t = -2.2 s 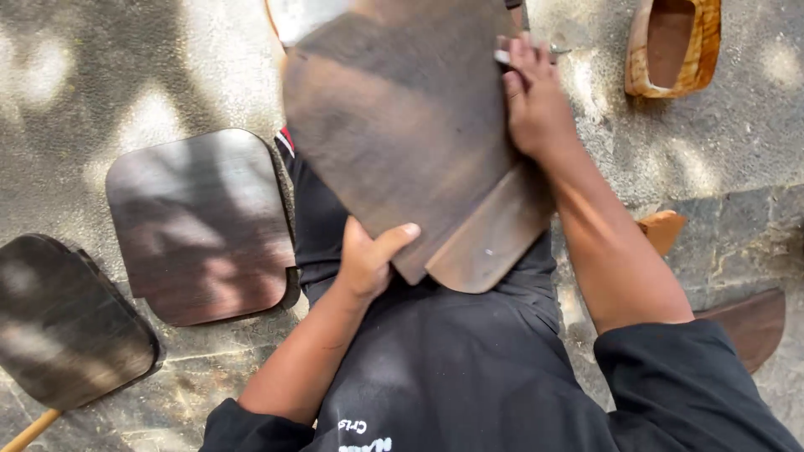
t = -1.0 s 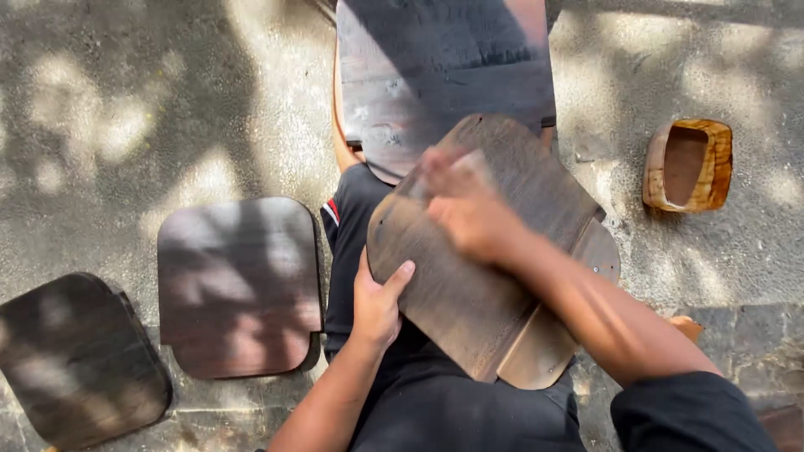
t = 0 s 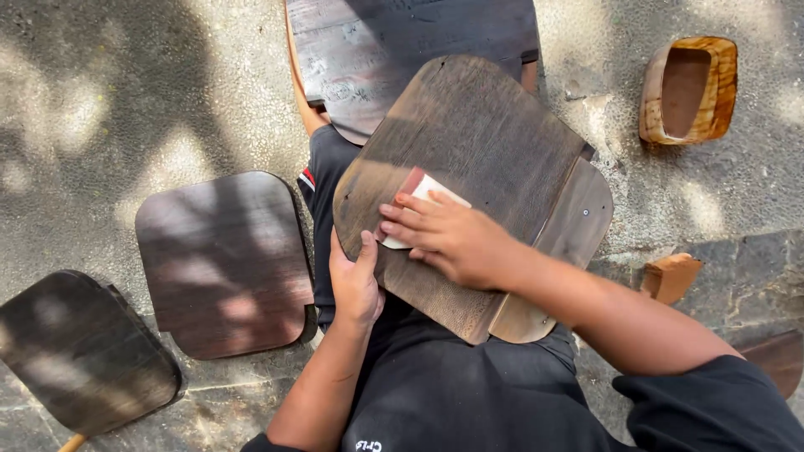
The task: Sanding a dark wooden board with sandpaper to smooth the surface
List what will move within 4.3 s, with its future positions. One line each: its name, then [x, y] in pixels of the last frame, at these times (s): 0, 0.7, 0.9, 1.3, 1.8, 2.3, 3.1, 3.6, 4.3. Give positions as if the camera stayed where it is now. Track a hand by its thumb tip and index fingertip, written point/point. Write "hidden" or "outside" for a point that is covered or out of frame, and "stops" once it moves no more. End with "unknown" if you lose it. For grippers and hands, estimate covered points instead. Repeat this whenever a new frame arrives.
dark brown wooden board with raised strip: [467, 195] [465, 189] [461, 184] [453, 184] [485, 175] [425, 157] [418, 174] [414, 171] [410, 165]
folded reddish sandpaper: [421, 203] [468, 213] [475, 244] [491, 221] [482, 216] [513, 186] [542, 176] [540, 179] [479, 228]
left hand: [367, 231]/[346, 209] [361, 226]/[347, 204] [353, 219]/[339, 198] [352, 219]/[335, 198] [390, 147]/[372, 147] [399, 262]/[394, 251] [338, 231]/[331, 212] [357, 237]/[344, 222] [361, 237]/[348, 219]
right hand: [412, 230]/[406, 231] [458, 256]/[446, 250] [478, 257]/[458, 257] [499, 250]/[491, 209] [470, 246]/[472, 225] [492, 208]/[482, 181] [519, 205]/[519, 167] [514, 213]/[497, 184] [472, 255]/[464, 219]

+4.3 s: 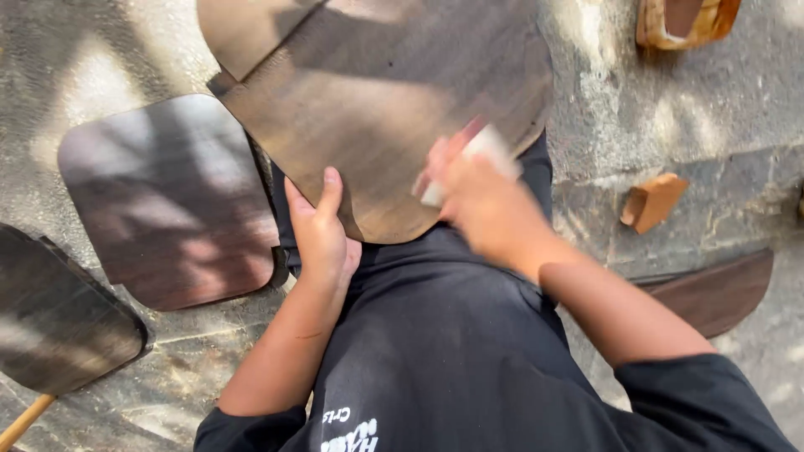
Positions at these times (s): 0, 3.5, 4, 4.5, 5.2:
folded reddish sandpaper: [467, 158] hidden outside outside [432, 56]
left hand: [329, 174]/[312, 152] [358, 189]/[325, 167] [358, 192]/[333, 165] [357, 198]/[329, 170] [355, 195]/[322, 170]

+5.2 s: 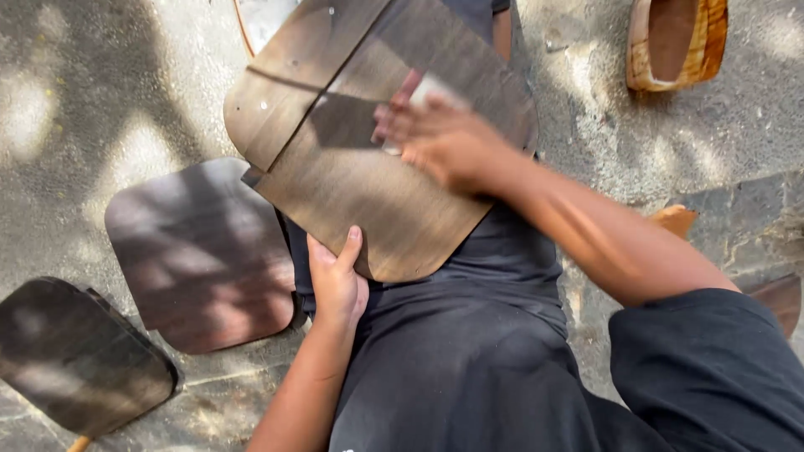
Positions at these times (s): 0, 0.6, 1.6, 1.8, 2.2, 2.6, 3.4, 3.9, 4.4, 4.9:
dark brown wooden board with raised strip: [379, 132] [381, 121] [387, 114] [395, 110] [408, 117] [423, 114] [415, 112] [409, 114] [418, 100] [400, 104]
folded reddish sandpaper: [421, 103] [451, 98] [492, 137] [493, 136] [476, 148] [471, 181] [457, 127] [461, 73] [422, 159] [405, 155]
left hand: [355, 231]/[325, 208] [354, 226]/[332, 203] [282, 168]/[290, 141] [256, 110]/[278, 93] [264, 114]/[264, 96] [287, 119]/[280, 103] [303, 117]/[295, 102] [299, 128]/[296, 117] [262, 114]/[280, 104] [289, 114]/[297, 107]
right hand: [411, 138]/[388, 109] [445, 142]/[422, 115] [480, 182]/[467, 150] [484, 172]/[471, 144] [462, 188]/[436, 165] [484, 201]/[458, 189] [457, 165]/[439, 135] [464, 107]/[447, 94] [434, 178]/[406, 149] [427, 76]/[422, 82]

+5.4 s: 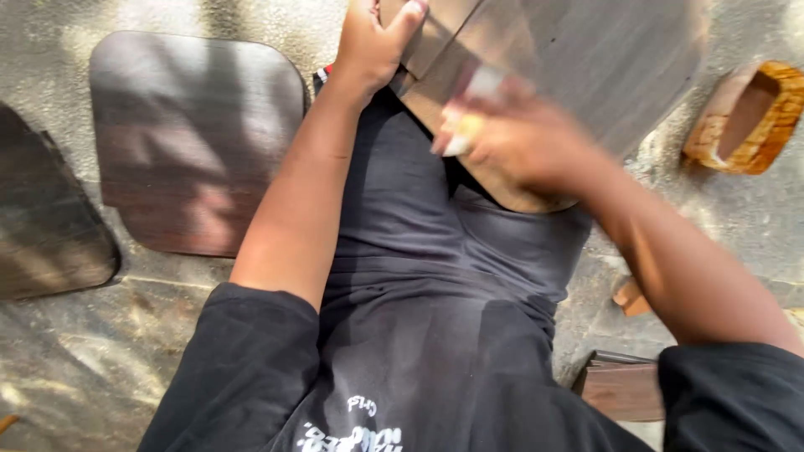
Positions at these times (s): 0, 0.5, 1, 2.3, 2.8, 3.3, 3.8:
dark brown wooden board with raised strip: [553, 56] [545, 57] [564, 34] [571, 56] [565, 63] stops
folded reddish sandpaper: [475, 100] [485, 55] outside [472, 138] [454, 133] [458, 130] [508, 118]
left hand: [417, 2]/[409, 5] outside outside [436, 24]/[420, 9] [434, 30]/[415, 10] [436, 28]/[414, 5] [426, 24]/[410, 25]
right hand: [489, 127]/[471, 93] [544, 14]/outside [492, 49]/[469, 27] [427, 155]/[435, 114] [415, 144]/[423, 107] [420, 150]/[419, 113] [463, 155]/[459, 111]

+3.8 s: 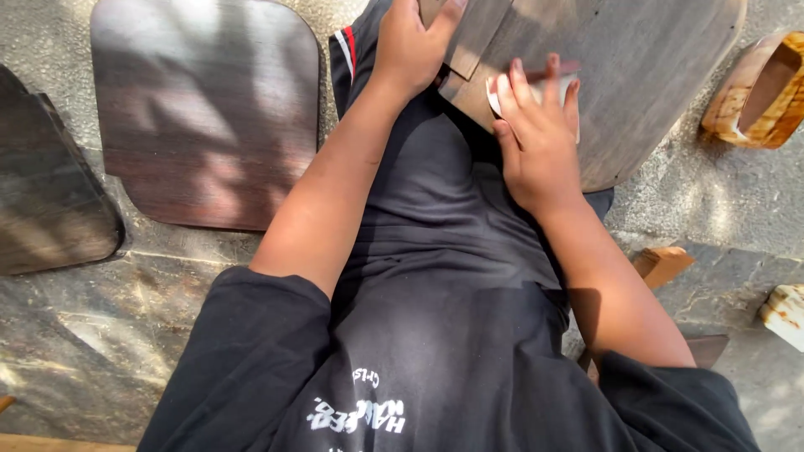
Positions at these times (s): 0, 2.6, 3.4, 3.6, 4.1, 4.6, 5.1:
dark brown wooden board with raised strip: [590, 44] [497, 67] [522, 60] [536, 57] [556, 44] [544, 28] [567, 29]
folded reddish sandpaper: [534, 94] [658, 64] [552, 26] [522, 16] [455, 178] [733, 172] [777, 147]
left hand: outside/[435, 3] outside outside outside outside [566, 248]/[609, 205] [455, 89]/[421, 88]
right hand: [486, 132]/[484, 87] [654, 89]/[644, 73] [536, 61]/[531, 25] [502, 75]/[488, 32] [465, 196]/[436, 187] outside/[788, 138] outside

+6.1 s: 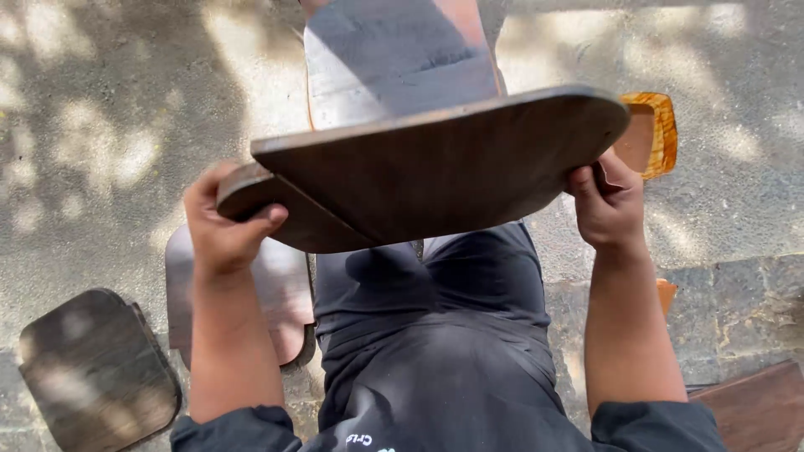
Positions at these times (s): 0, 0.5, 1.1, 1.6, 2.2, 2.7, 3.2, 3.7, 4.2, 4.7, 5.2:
dark brown wooden board with raised strip: [427, 169] [468, 206] [508, 183] [462, 194] [454, 208] [428, 213] [439, 187] [454, 189] [470, 208] [473, 237] [476, 232]
folded reddish sandpaper: [605, 176] [668, 105] [481, 177] [628, 95] [535, 127] [636, 126] [553, 117] [586, 149] [727, 174] [672, 241] [640, 224]
left hand: [298, 224]/[264, 188] [364, 281]/[340, 249] [380, 274]/[364, 240] [372, 264]/[343, 238] [406, 258]/[387, 218] [420, 233]/[408, 214] [429, 204]/[409, 184] [383, 257]/[389, 204] [403, 278]/[404, 241] [400, 334]/[404, 295] [397, 319]/[394, 285]
right hand: [586, 173]/[588, 146] [586, 153]/[594, 112] [433, 271]/[409, 222] [623, 131]/[606, 99] [462, 226]/[454, 181] [530, 170]/[515, 134] [562, 135]/[554, 105] [566, 155]/[562, 117] [746, 178]/[755, 143] [642, 238]/[641, 200] [619, 255]/[615, 208]

